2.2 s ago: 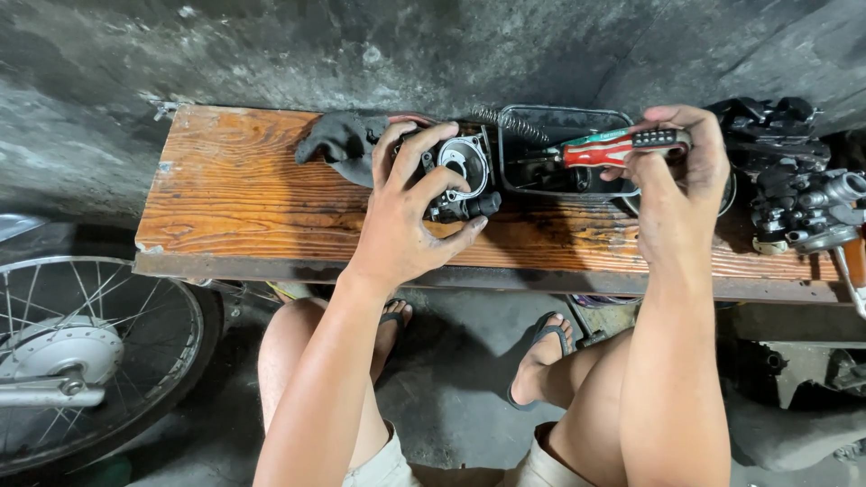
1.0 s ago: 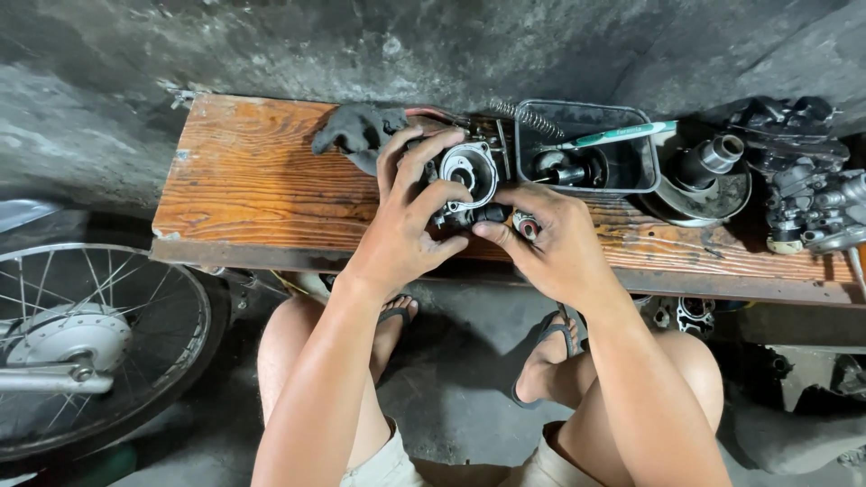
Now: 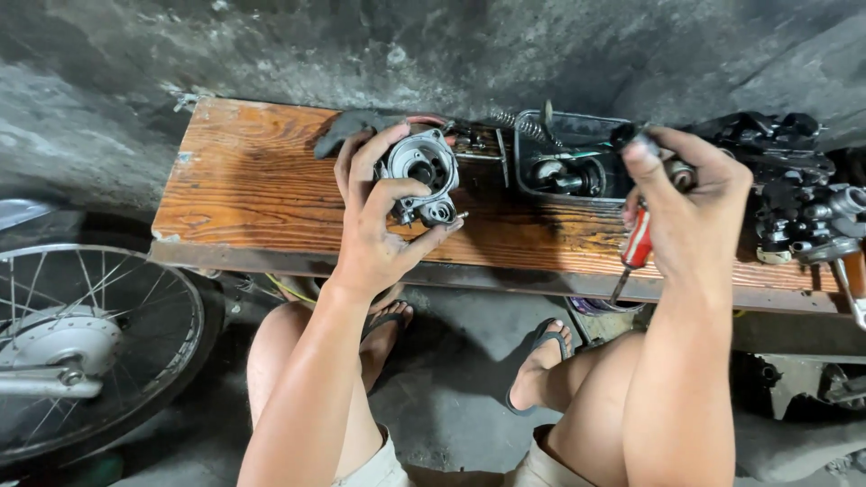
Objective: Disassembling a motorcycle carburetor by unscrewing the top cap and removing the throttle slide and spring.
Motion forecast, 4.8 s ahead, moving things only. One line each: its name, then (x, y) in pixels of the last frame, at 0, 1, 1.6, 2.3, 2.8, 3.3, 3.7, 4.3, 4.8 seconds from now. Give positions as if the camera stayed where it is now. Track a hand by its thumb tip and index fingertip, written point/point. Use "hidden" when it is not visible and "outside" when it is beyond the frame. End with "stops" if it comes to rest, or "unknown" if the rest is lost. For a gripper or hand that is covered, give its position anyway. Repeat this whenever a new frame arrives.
metal carburetor body: (421, 176) (478, 177) (478, 173) (437, 155) (435, 157) (434, 159) (436, 159) (453, 158) (458, 154)
stars-and-stripes screwdriver: (639, 241) (602, 152) (621, 248) (581, 245) (558, 239) (555, 241) (553, 244) (560, 238) (571, 235)
black plastic carburetor cap: (626, 138) (562, 143) (571, 146) stops
left hand: (460, 216)/(423, 193) (500, 218)/(482, 198) (497, 218)/(477, 185) (478, 195)/(427, 148) (463, 199)/(425, 151) (464, 195)/(427, 153) (465, 194)/(433, 151) (475, 196)/(449, 151) (477, 194)/(456, 150)
right hand: (628, 142)/(635, 137) (582, 154)/(571, 134) (678, 162)/(636, 174) (602, 252)/(639, 248) (564, 245)/(607, 244) (550, 263)/(599, 259) (550, 270)/(595, 260) (568, 255)/(574, 233) (603, 242)/(604, 211)

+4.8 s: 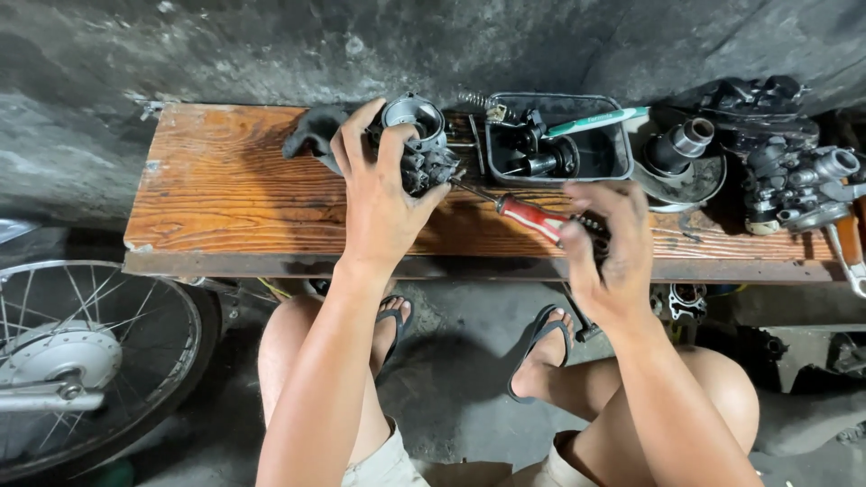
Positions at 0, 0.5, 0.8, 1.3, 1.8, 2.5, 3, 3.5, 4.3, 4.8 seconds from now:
stars-and-stripes screwdriver: (536, 219) (531, 213) (533, 214) (534, 214) (535, 212) (537, 210) (537, 210) (538, 208) (540, 208) (540, 201)
right hand: (567, 224)/(568, 191) (553, 217)/(593, 181) (587, 221)/(596, 191) (539, 230)/(600, 195) (572, 220)/(593, 188) (570, 218)/(603, 180) (530, 232)/(605, 174) (555, 215)/(603, 174) (549, 224)/(613, 167) (552, 220)/(608, 165)

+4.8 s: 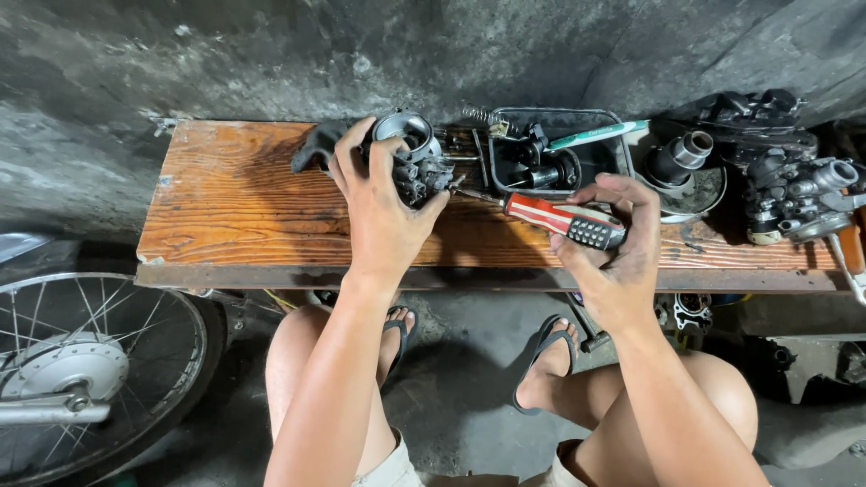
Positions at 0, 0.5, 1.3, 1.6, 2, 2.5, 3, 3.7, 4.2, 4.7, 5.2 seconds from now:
metal carburetor body: (411, 157) (413, 157) (414, 158) (416, 158) (415, 158) (413, 160) (398, 159) (406, 170) (397, 165) stops
stars-and-stripes screwdriver: (543, 214) (542, 217) (541, 218) (542, 218) (543, 218) (541, 221) (544, 250) (462, 271) (479, 268) (495, 259) (569, 224)
left hand: (445, 194)/(404, 152) (445, 193)/(406, 151) (445, 195)/(408, 152) (444, 195)/(410, 154) (445, 192)/(411, 153) (444, 193)/(407, 153) (443, 186)/(384, 158) (429, 204)/(398, 175) (428, 192)/(389, 173) (432, 187)/(381, 169) (443, 189)/(382, 164)
right hand: (555, 233)/(608, 179) (553, 238)/(606, 179) (587, 215)/(596, 182) (588, 214)/(603, 185) (566, 225)/(607, 182) (565, 227)/(607, 185) (580, 212)/(583, 202) (448, 200)/(449, 193) (458, 203)/(461, 194) (473, 199)/(478, 188) (578, 202)/(595, 192)

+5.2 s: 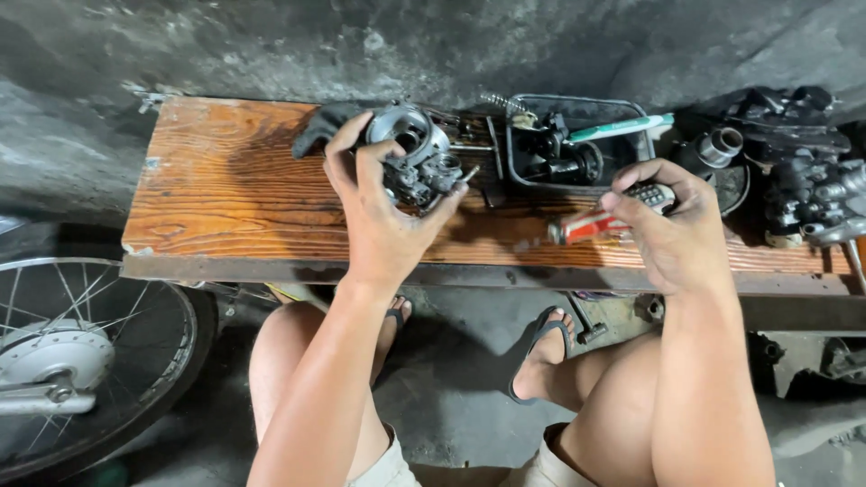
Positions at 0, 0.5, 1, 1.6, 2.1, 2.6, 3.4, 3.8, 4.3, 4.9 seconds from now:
metal carburetor body: (413, 157) (439, 169) (444, 173) (441, 170) (443, 170) (447, 166) stops
stars-and-stripes screwdriver: (593, 223) (581, 216) (568, 214) (565, 211) (570, 211) (569, 213) (586, 215) (587, 209) (586, 213) (587, 216)
left hand: (464, 184)/(401, 155) (479, 202)/(443, 136) (478, 200)/(457, 129) (481, 198)/(453, 126) (482, 200)/(457, 145) (488, 195)/(459, 148) (489, 193)/(457, 149) (483, 201)/(460, 149) stops
right hand: (604, 200)/(624, 190) (613, 207)/(628, 207) (598, 205)/(614, 211) (592, 202)/(611, 206) (592, 214)/(611, 194) (593, 219)/(593, 207) (589, 241)/(664, 167) (576, 235)/(660, 170) (643, 214)/(661, 171) (580, 241)/(670, 171)

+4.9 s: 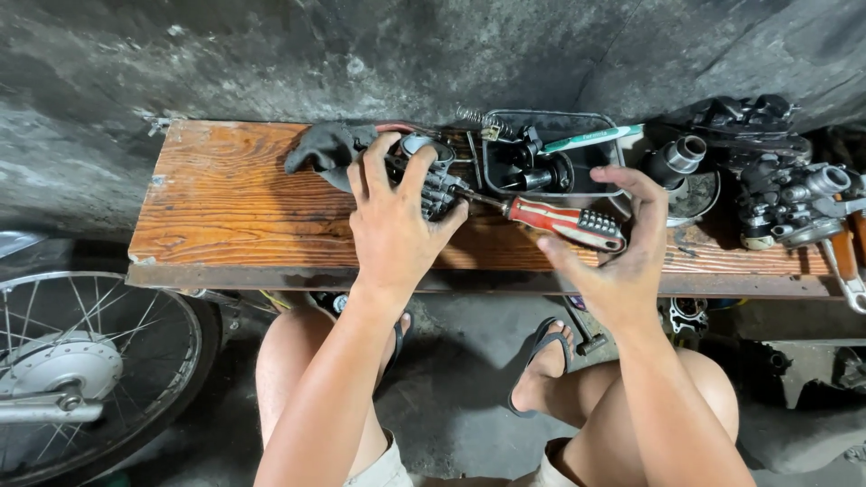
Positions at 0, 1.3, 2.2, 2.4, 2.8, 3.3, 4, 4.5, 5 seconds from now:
right hand: (540, 241)/(618, 174) (561, 234)/(629, 168) (582, 220)/(618, 171) (570, 222)/(612, 173) (603, 207)/(612, 174) (558, 230)/(620, 177) (597, 209)/(617, 174) (567, 230)/(615, 179) (600, 205)/(615, 179)

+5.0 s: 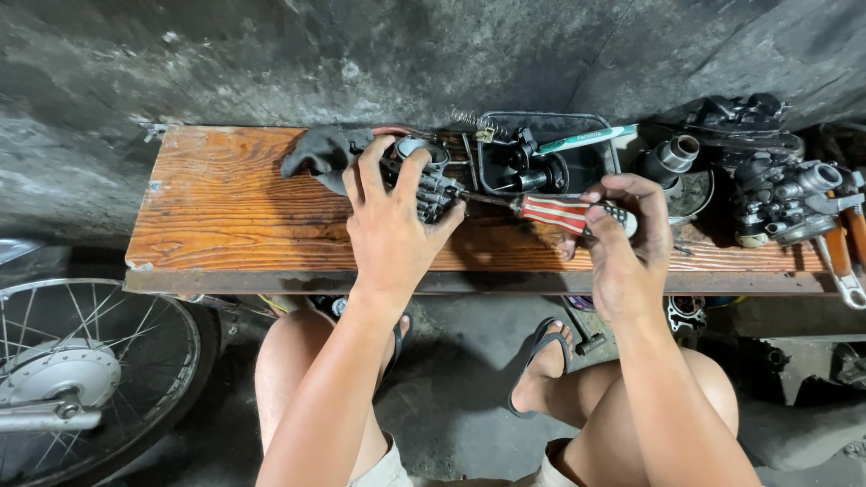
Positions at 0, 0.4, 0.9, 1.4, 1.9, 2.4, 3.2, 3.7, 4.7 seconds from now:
metal carburetor body: (419, 179) (414, 179) (397, 181) (388, 183) (386, 183) (391, 183) (397, 185) (398, 185) (386, 184)
stars-and-stripes screwdriver: (555, 212) (567, 204) (561, 194) (523, 217) (515, 219) (514, 224) (520, 227) (518, 227) (500, 238)
left hand: (457, 208)/(425, 162) (458, 198)/(419, 161) (446, 194)/(394, 162) (425, 211)/(378, 161) (421, 211)/(376, 161) (426, 213)/(379, 166) (434, 211)/(388, 166) (435, 211)/(387, 165) (423, 209)/(368, 164)
right hand: (594, 206)/(609, 180) (605, 197)/(619, 179) (598, 192)/(611, 177) (556, 212)/(567, 200) (554, 218)/(560, 211) (528, 239)/(548, 221) (566, 219)/(538, 209) (535, 243)/(540, 207) (505, 262)/(523, 232)

